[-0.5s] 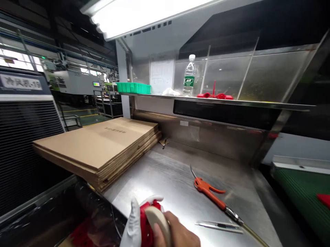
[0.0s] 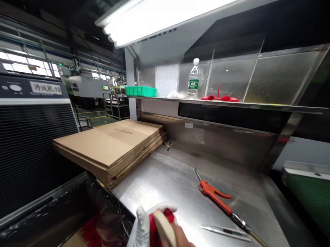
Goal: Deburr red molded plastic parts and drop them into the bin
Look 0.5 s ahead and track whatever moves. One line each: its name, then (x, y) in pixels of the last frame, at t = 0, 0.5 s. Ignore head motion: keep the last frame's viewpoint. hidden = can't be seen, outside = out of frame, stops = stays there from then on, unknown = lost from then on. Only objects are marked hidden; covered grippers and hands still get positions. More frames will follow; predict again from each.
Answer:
beige flat deburring pad: (170, 202) (175, 191)

